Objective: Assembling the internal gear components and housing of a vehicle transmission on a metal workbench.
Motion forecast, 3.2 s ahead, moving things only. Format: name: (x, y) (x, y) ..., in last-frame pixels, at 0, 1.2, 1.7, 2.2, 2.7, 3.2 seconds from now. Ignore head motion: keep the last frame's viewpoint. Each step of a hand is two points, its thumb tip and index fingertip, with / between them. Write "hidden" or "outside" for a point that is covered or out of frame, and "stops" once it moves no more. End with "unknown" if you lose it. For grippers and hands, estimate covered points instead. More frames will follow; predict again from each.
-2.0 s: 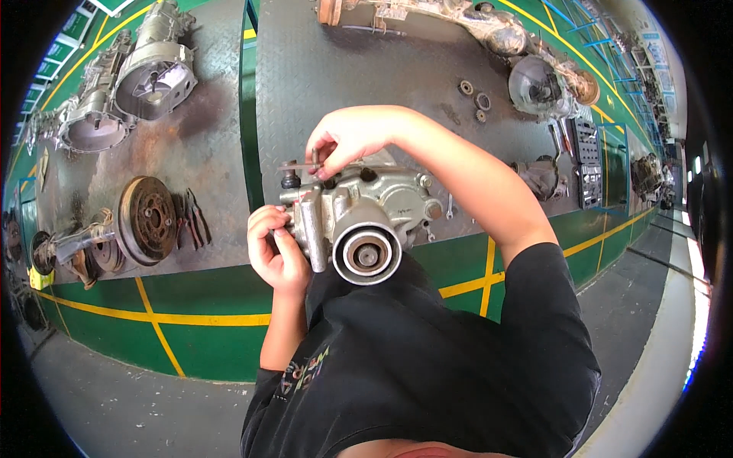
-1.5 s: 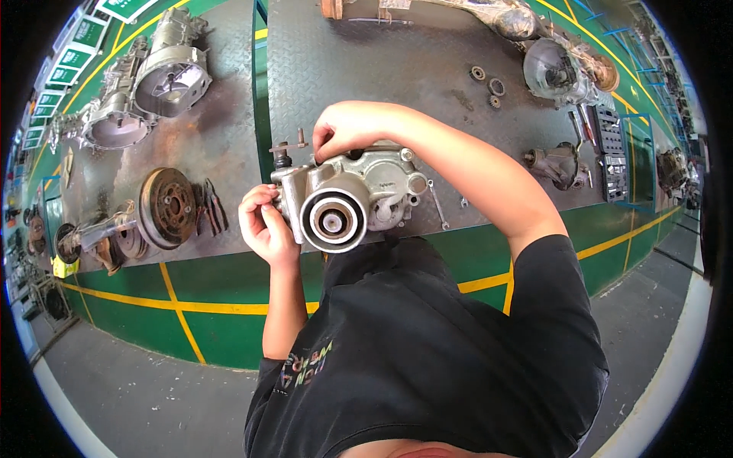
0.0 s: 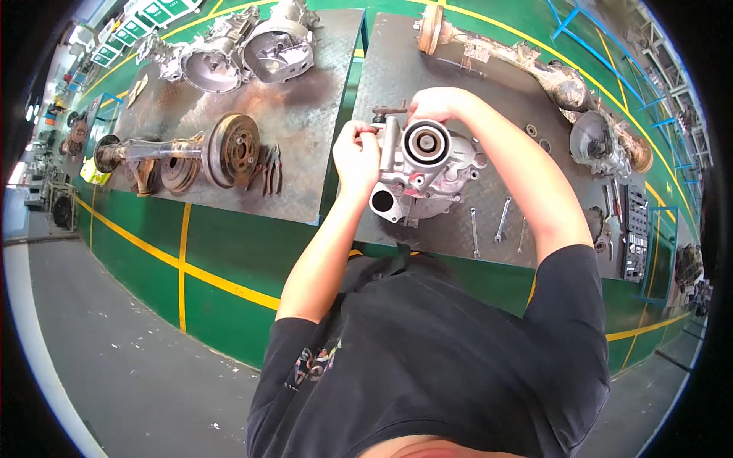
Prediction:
left hand: (366, 134)/(372, 131) (372, 126)/(372, 125) (372, 128)/(374, 127) (369, 128)/(374, 130) (364, 126)/(370, 126) outside
right hand: (411, 129)/(415, 129) (415, 118)/(425, 114) (405, 120)/(413, 113) (407, 124)/(406, 123) (403, 117)/(410, 114) (446, 118)/(448, 105)

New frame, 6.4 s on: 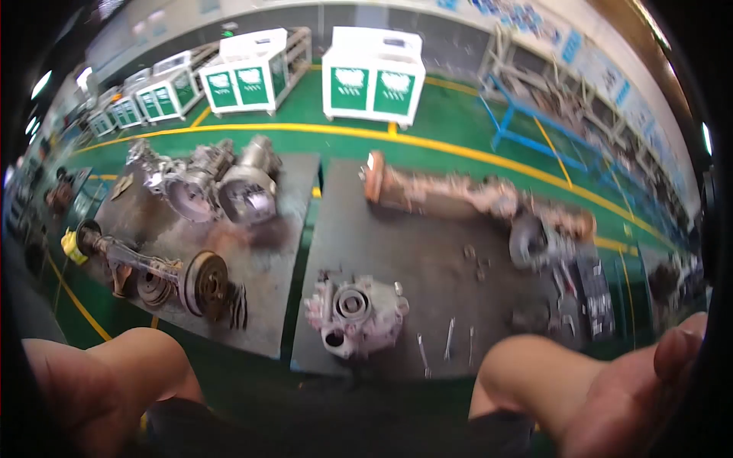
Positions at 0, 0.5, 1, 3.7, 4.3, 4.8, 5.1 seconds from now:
silver transmission extension housing: (349, 307) (349, 307) (349, 307) (349, 307) (347, 317) (336, 314) (456, 296)

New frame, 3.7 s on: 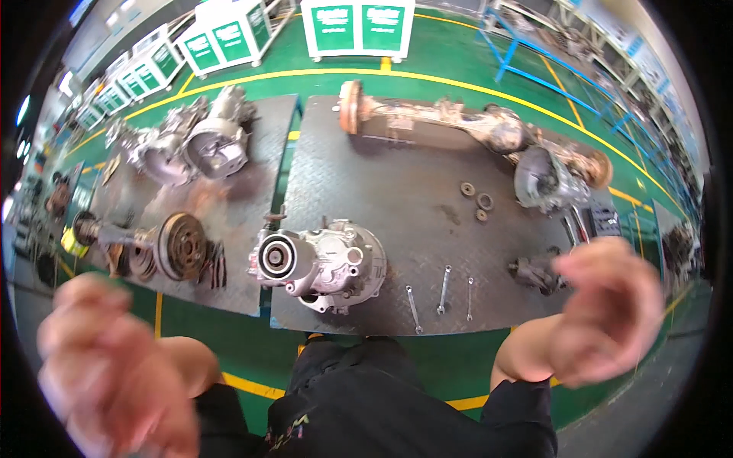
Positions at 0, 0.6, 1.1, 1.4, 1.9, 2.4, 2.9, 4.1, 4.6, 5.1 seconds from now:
silver transmission extension housing: (300, 259) (295, 260) (272, 261) (413, 241) (402, 194) (353, 179) (351, 178) (348, 165) (346, 169) (353, 168)
right hand: (548, 347)/(566, 261) (277, 289)/(300, 235) (263, 290)/(290, 233) (407, 279)/(522, 167) (398, 192)/(420, 172) (344, 181)/(357, 160) (347, 180)/(360, 162) (350, 161)/(363, 147) (348, 168)/(360, 149) (392, 215)/(398, 213)

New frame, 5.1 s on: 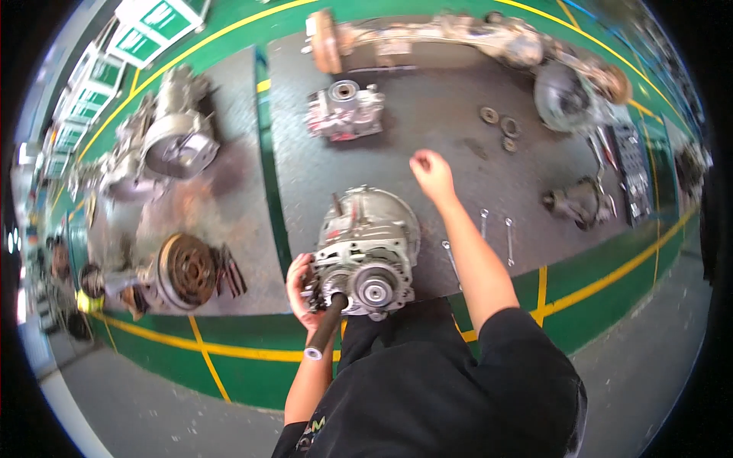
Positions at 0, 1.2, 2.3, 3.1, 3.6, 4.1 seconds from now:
main transmission case with gears and shaft: (364, 250) (364, 250) (355, 268) (372, 243) (392, 224) (404, 212)
large combination wrench: (452, 263) (502, 227) hidden hidden (521, 243) (521, 243)
medium combination wrench: (483, 223) (521, 231) hidden hidden (526, 237) (526, 237)
small combination wrench: (510, 242) (517, 230) hidden hidden hidden (535, 238)
left hand: (318, 286)/(309, 269) (310, 298)/(278, 289) (326, 293)/(318, 285) (330, 264)/(341, 261) (327, 248)/(349, 251) (321, 229)/(335, 242)
right hand: (412, 162)/(417, 157) (499, 248)/(500, 248) (309, 321)/(327, 308) (399, 208)/(431, 240) (472, 113)/(488, 151) (530, 114)/(537, 149)

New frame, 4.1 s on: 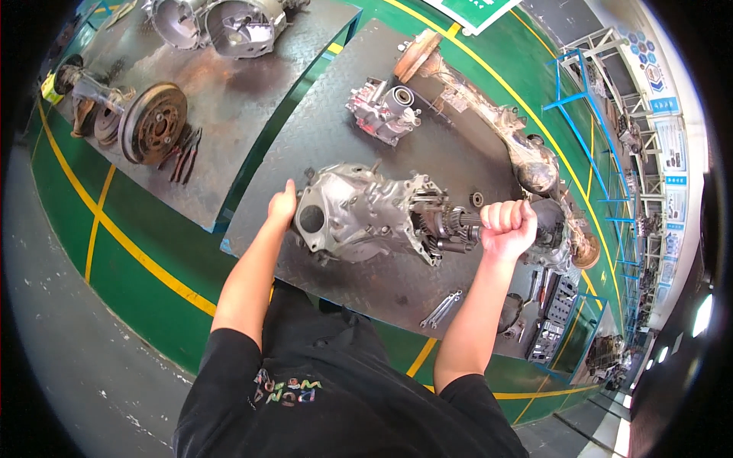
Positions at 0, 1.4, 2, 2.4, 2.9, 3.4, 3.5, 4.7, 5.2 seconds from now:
main transmission case with gears and shaft: (369, 214) (365, 258) (322, 244) (319, 239) (318, 241) (309, 239) (311, 236) (304, 231) (318, 238)
large combination wrench: (435, 309) (435, 309) (435, 309) (435, 309) (435, 309) (435, 309) (435, 309) (435, 304) (419, 319)
left hand: (287, 181)/(286, 201) (301, 235)/(298, 257) (254, 234)/(256, 256) (262, 227)/(259, 251) (263, 231)/(258, 255) (255, 239)/(252, 260) (261, 236)/(256, 258) (250, 237)/(250, 257) (272, 248)/(259, 235)
right hand: (528, 199)/(515, 227) (481, 322)/(472, 325) (445, 285)/(436, 290) (432, 283)/(423, 289) (425, 281)/(419, 287) (424, 312)/(430, 314) (420, 313)/(426, 315) (427, 304)/(427, 311) (407, 330)/(402, 332)

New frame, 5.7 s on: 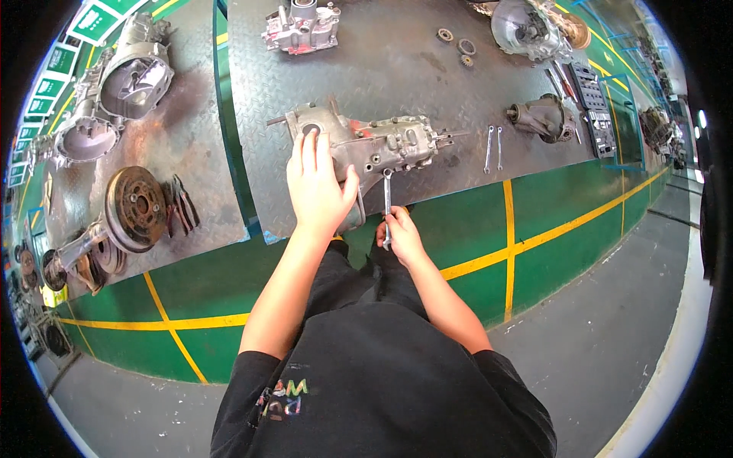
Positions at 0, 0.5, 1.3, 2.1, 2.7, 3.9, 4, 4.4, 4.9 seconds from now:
large combination wrench: (387, 207) (386, 207) (412, 178) (421, 197) (426, 191) (428, 183) (429, 183) (431, 167) (421, 192)
left hand: (347, 169)/(324, 134) (347, 168)/(324, 136) (328, 170)/(310, 148) (326, 168)/(309, 148) (318, 165)/(290, 156) (324, 169)/(303, 191) (321, 171)/(300, 192) (320, 161)/(298, 184) (318, 159)/(296, 182)
right hand: (387, 215)/(381, 213) (384, 207)/(376, 219) (406, 182)/(416, 189) (406, 197)/(405, 210) (408, 192)/(417, 205) (412, 190)/(427, 201) (412, 190)/(427, 200) (421, 178)/(429, 178) (406, 191)/(407, 203)

